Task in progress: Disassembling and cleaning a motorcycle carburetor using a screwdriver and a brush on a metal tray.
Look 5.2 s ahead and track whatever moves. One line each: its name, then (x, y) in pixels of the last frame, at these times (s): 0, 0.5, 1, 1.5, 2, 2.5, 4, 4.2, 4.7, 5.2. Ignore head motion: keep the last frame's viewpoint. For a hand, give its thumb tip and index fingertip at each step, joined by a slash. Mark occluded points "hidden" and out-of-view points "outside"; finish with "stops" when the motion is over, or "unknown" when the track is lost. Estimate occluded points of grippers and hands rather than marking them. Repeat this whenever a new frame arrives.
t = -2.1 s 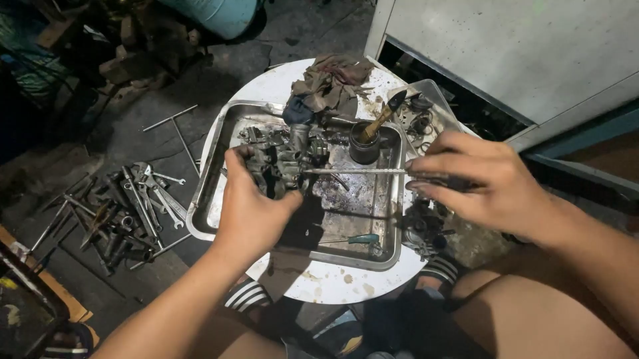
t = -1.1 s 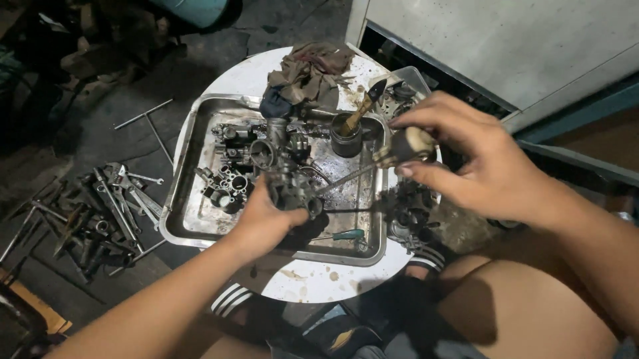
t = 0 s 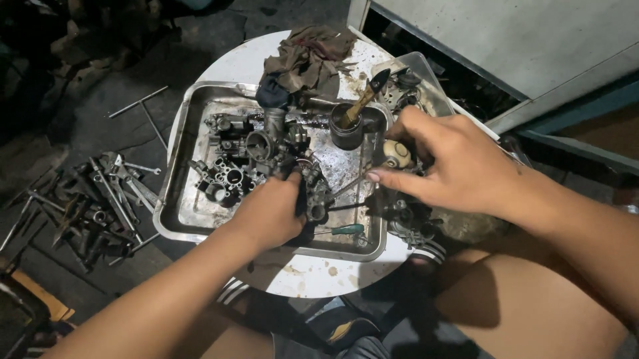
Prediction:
grey metal carburetor body: (310, 191) (301, 198) (300, 209) stops
large screwdriver with cream and black handle: (374, 170) (340, 178) (305, 170) (308, 174) (307, 168) (313, 170) (308, 166) stops
left hand: (298, 220)/(298, 185) (286, 223)/(288, 167) (305, 207)/(320, 179) (315, 202)/(320, 181) (315, 198)/(317, 187) (313, 200)/(320, 189) (310, 193)/(316, 182) (306, 193)/(312, 189) (308, 193)/(318, 185) (308, 196)/(322, 187)
right hand: (377, 184)/(391, 145) (332, 187)/(344, 151) (318, 172)/(300, 143) (312, 173)/(304, 147) (325, 164)/(312, 138) (324, 176)/(311, 148) (318, 172)/(314, 141) (325, 170)/(311, 145) (322, 180)/(307, 145) (327, 179)/(310, 153)

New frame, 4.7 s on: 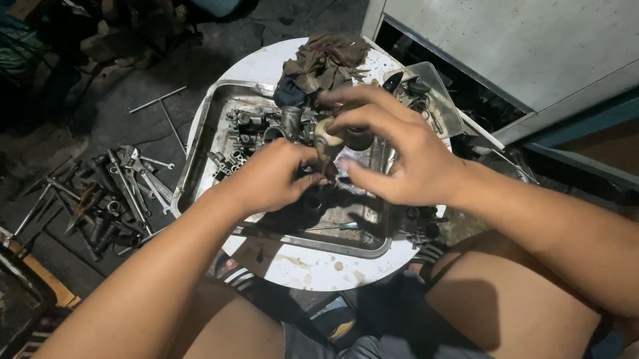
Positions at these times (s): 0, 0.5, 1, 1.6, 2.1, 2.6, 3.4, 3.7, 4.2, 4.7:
large screwdriver with cream and black handle: (327, 148) (328, 149) (327, 148) (345, 153) (339, 160) (331, 152) (333, 155) (331, 153) (335, 155) (338, 155)

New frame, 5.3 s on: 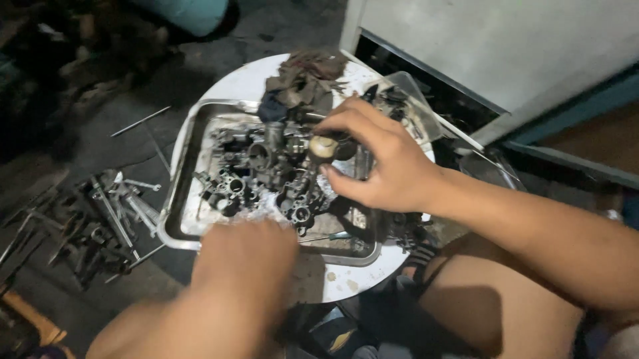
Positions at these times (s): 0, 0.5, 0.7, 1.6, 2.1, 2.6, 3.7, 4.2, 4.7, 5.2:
large screwdriver with cream and black handle: (318, 160) (321, 154) (323, 157) (314, 163) (318, 164) (322, 162) (327, 164) (352, 144) (381, 117) (387, 116)
left hand: (280, 260)/(282, 257) (320, 311)/(324, 320) (326, 298)/(329, 307) (311, 196)/(319, 196) (308, 198)/(304, 196) (318, 201)/(311, 193) (300, 215)/(307, 192) (298, 212)/(310, 191) (325, 213)/(320, 195) (312, 204)/(313, 202)
right hand: (325, 169)/(318, 133) (325, 161)/(319, 126) (331, 162)/(324, 127) (326, 162)/(311, 140) (325, 173)/(315, 140) (319, 171)/(318, 136) (333, 173)/(326, 131) (365, 136)/(374, 95) (398, 100)/(424, 61) (401, 103)/(428, 63)

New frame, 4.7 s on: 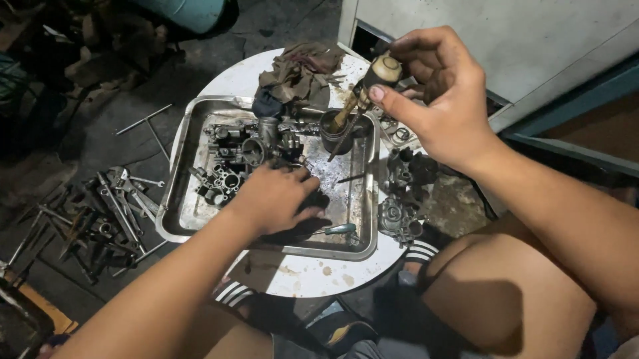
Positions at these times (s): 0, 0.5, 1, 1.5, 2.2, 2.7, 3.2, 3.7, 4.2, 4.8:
large screwdriver with cream and black handle: (360, 110) (366, 108) (361, 108) (350, 142) (330, 172) (324, 187) stops
paintbrush with yellow and black handle: (347, 109) (347, 109) (347, 109) (347, 109) (347, 109) (346, 105) (348, 91) (376, 83) (375, 84) (322, 161)
left hand: (315, 208)/(311, 191) (302, 199)/(304, 197) (273, 183)/(275, 159) (216, 192)/(225, 182) (264, 207)/(273, 195) (253, 192)/(259, 192) (263, 229)/(266, 195) (263, 231)/(282, 190) (266, 235)/(284, 187) (276, 228)/(285, 186)
right hand: (376, 92)/(401, 51) (380, 95)/(405, 53) (378, 103)/(398, 56) (394, 132)/(386, 114) (363, 177)/(350, 158) (347, 109)/(353, 92) (352, 84)/(352, 86) (384, 64)/(385, 70) (391, 62)/(391, 71) (325, 149)/(324, 147)

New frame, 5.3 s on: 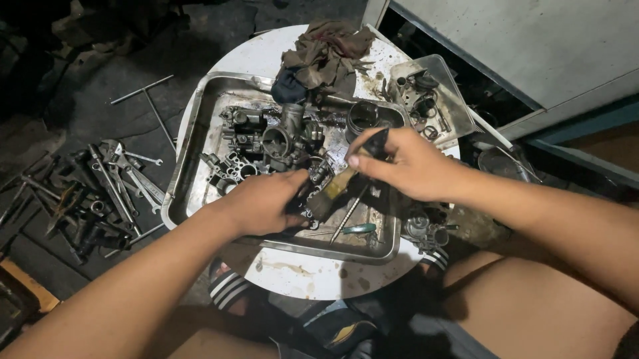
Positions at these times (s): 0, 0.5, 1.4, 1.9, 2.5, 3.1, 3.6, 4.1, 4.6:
paintbrush with yellow and black handle: (347, 175) (353, 168) (355, 168) (353, 180) (357, 180) (342, 188) (348, 183) (362, 178) (383, 174)
left hand: (298, 222)/(308, 183) (301, 222)/(307, 186) (304, 222)/(306, 189) (303, 221)/(306, 190) (306, 223)/(304, 195) (301, 222)/(307, 190) (303, 224)/(306, 191) (310, 230)/(302, 196) (310, 228)/(306, 193)
right hand: (357, 158)/(351, 152) (360, 153)/(353, 152) (359, 158)/(351, 157) (356, 167)/(351, 166) (360, 165)/(353, 163) (348, 176)/(342, 173) (356, 166)/(351, 168) (366, 164)/(364, 162) (396, 165)/(390, 158)

